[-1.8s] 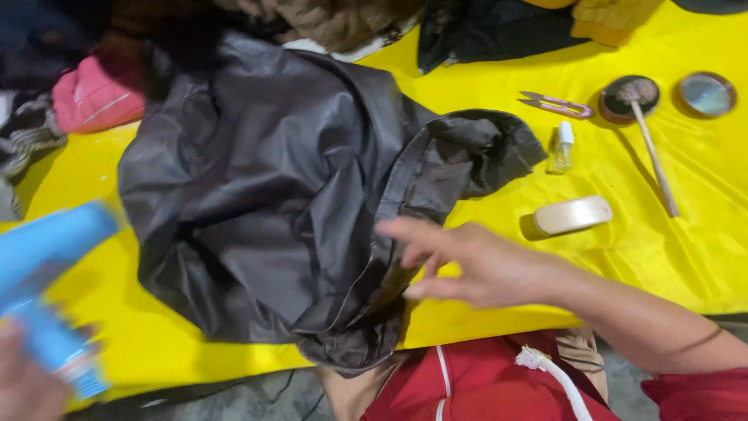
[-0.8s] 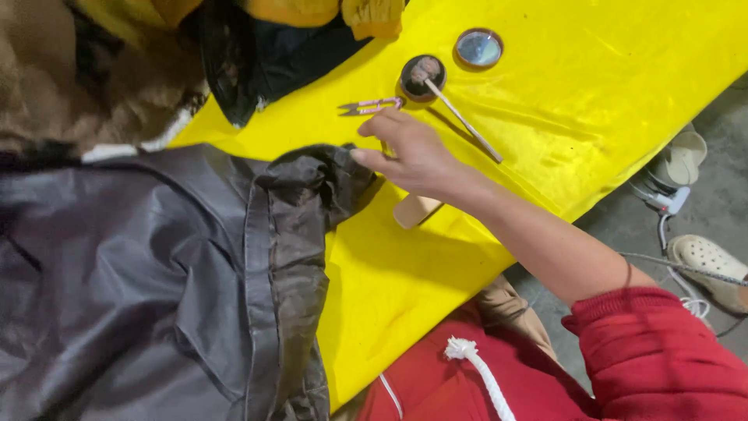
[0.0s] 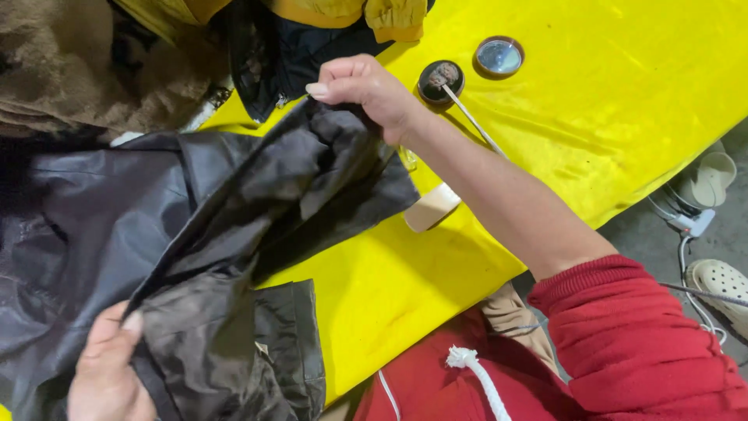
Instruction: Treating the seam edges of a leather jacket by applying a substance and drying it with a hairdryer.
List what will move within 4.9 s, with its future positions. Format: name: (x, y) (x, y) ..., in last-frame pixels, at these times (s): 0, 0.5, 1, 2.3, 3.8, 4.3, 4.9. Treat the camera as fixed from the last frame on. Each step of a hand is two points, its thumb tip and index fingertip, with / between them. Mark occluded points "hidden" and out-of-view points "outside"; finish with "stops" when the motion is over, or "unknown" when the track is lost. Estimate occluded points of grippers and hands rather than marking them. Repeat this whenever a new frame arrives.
dark leather jacket: (175, 257) (171, 277) (176, 276) (180, 277) (171, 285) stops
left hand: (141, 322)/(138, 301) (250, 354)/(247, 347) (254, 351)/(251, 335) (295, 259)/(287, 247) (281, 318)/(286, 302) (280, 261)/(286, 259) (303, 284)/(290, 262)
right hand: (309, 95)/(336, 107) (313, 148)/(348, 137) (331, 252)/(314, 247) (298, 309)/(278, 250) (315, 273)/(300, 242) (317, 267)/(320, 267) (279, 279)/(264, 249)

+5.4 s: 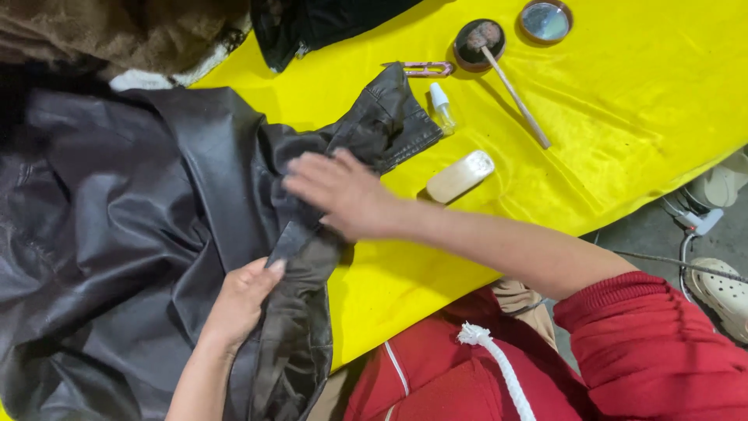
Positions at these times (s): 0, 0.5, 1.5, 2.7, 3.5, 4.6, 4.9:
dark leather jacket: (175, 240) (182, 235) (181, 229) (190, 226) stops
wooden shoe brush: (459, 177) (459, 177) (459, 177) (459, 177) (459, 177) (339, 182) (337, 165)
left hand: (286, 271)/(297, 273) (272, 266)/(272, 275) (312, 193)/(311, 190) (326, 220)/(298, 165) (332, 234)/(321, 187) (335, 239)/(323, 187) (337, 241)/(322, 189)
right hand: (316, 227)/(285, 197) (348, 293)/(320, 277) (352, 213)/(338, 211) (312, 190)/(320, 115) (437, 192)/(402, 161) (341, 208)/(330, 190) (333, 178)/(330, 146)

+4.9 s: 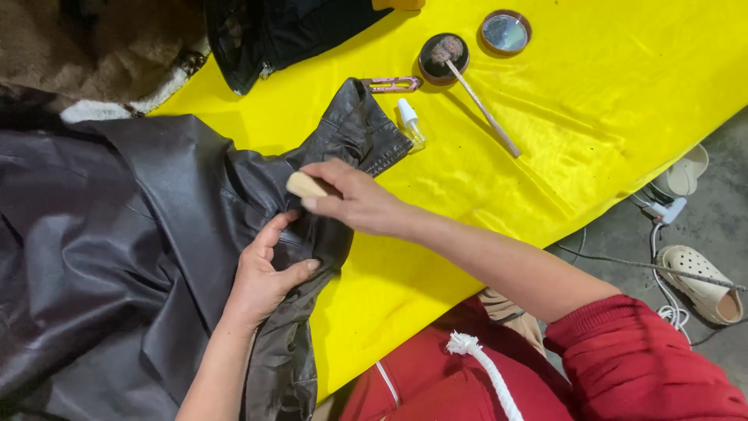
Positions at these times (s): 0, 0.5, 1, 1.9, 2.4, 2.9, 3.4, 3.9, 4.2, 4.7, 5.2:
wooden shoe brush: (309, 188) (339, 187) (327, 285) (355, 297) (448, 173) (459, 174) stops
wooden stick dauber: (478, 101) (478, 101) (478, 101) (478, 101) (478, 101) (449, 101) (357, 264) (355, 259) (359, 254) (345, 277) (347, 251)
left hand: (315, 263)/(296, 210) (297, 270)/(298, 228) (300, 273)/(298, 222) (297, 272)/(288, 220) (302, 254)/(295, 225) (319, 268)/(301, 217) (316, 278)/(298, 214) (325, 279)/(300, 211) (310, 284)/(292, 213) (308, 301)/(295, 218) (313, 304)/(298, 223)
right hand: (305, 200)/(300, 166) (324, 231)/(313, 180) (317, 267)/(315, 271) (365, 271)/(345, 274) (427, 163)/(441, 147) (459, 119)/(430, 89) (348, 264)/(311, 259) (351, 258)/(305, 240) (347, 254)/(300, 237) (340, 269)/(301, 255) (332, 257)/(306, 247)

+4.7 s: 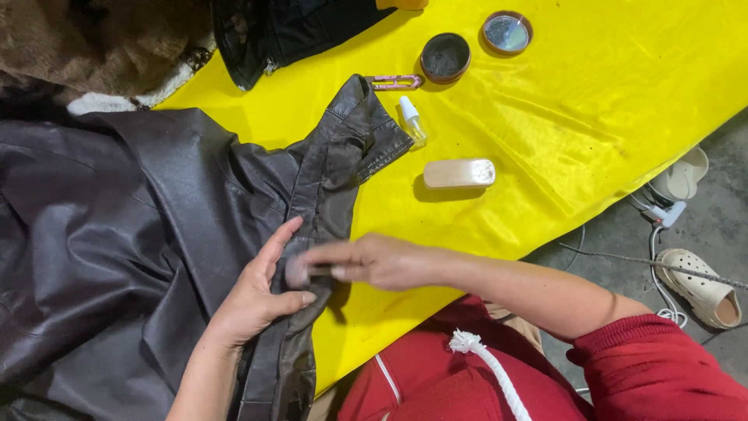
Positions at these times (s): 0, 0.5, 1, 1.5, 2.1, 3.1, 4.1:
wooden stick dauber: (345, 271) (347, 247) (348, 279) (357, 209) (357, 204) (354, 241) (364, 216)
left hand: (308, 298)/(296, 216) (313, 301)/(299, 221) (308, 300)/(296, 217) (304, 286)/(295, 217) (326, 236)/(304, 186) (320, 261)/(302, 187) (316, 250)/(275, 184)
right hand: (340, 267)/(301, 252) (333, 255)/(306, 245) (342, 276)/(303, 266) (340, 217)/(311, 197) (343, 203)/(314, 183) (350, 238)/(318, 233) (356, 220)/(323, 206)

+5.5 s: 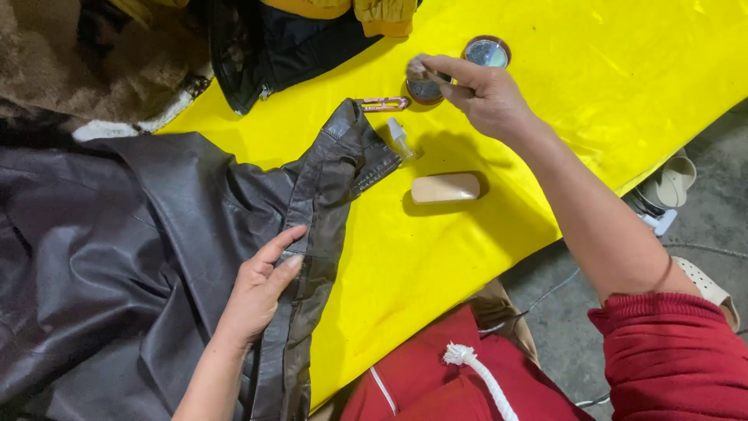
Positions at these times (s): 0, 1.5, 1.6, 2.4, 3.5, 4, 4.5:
wooden stick dauber: (462, 89) (394, 176) (371, 225) (356, 234) (356, 211) (364, 227) (359, 245)
left hand: (303, 260)/(307, 230) (314, 278)/(300, 224) (317, 280)/(299, 224) (317, 288)/(300, 222) (313, 273)/(288, 211) (303, 295)/(264, 228) (306, 306)/(284, 240)
right hand: (445, 93)/(422, 66) (383, 179)/(352, 166) (350, 227)/(325, 223) (333, 246)/(308, 238) (335, 214)/(309, 208) (339, 233)/(309, 226) (325, 254)/(299, 247)

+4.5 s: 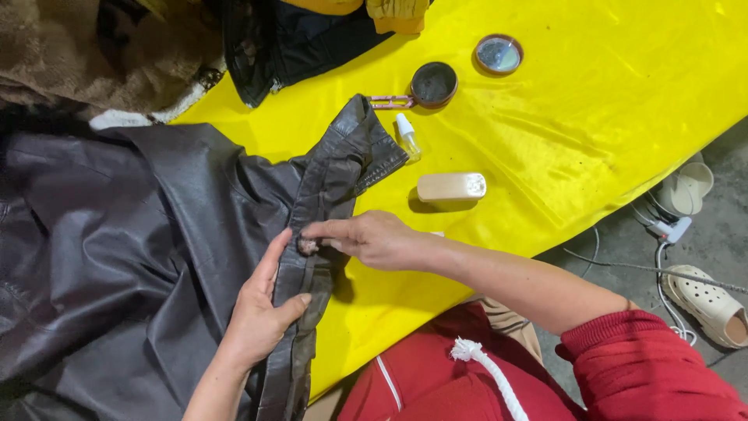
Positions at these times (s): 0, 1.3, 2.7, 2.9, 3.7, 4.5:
dark leather jacket: (158, 269) (175, 252) (171, 259) (172, 257) (170, 264) (167, 265)
wooden stick dauber: (362, 241) (469, 87) (479, 116) stops
small clear spray bottle: (408, 137) (408, 137) (408, 137) (408, 137) (399, 129) (320, 255)
left hand: (308, 300)/(289, 234) (292, 270)/(286, 244) (289, 272)/(282, 249) (291, 274)/(282, 247) (310, 275)/(295, 237) (314, 279)/(296, 233)
right hand: (328, 248)/(304, 241) (462, 83)/(441, 65) unknown

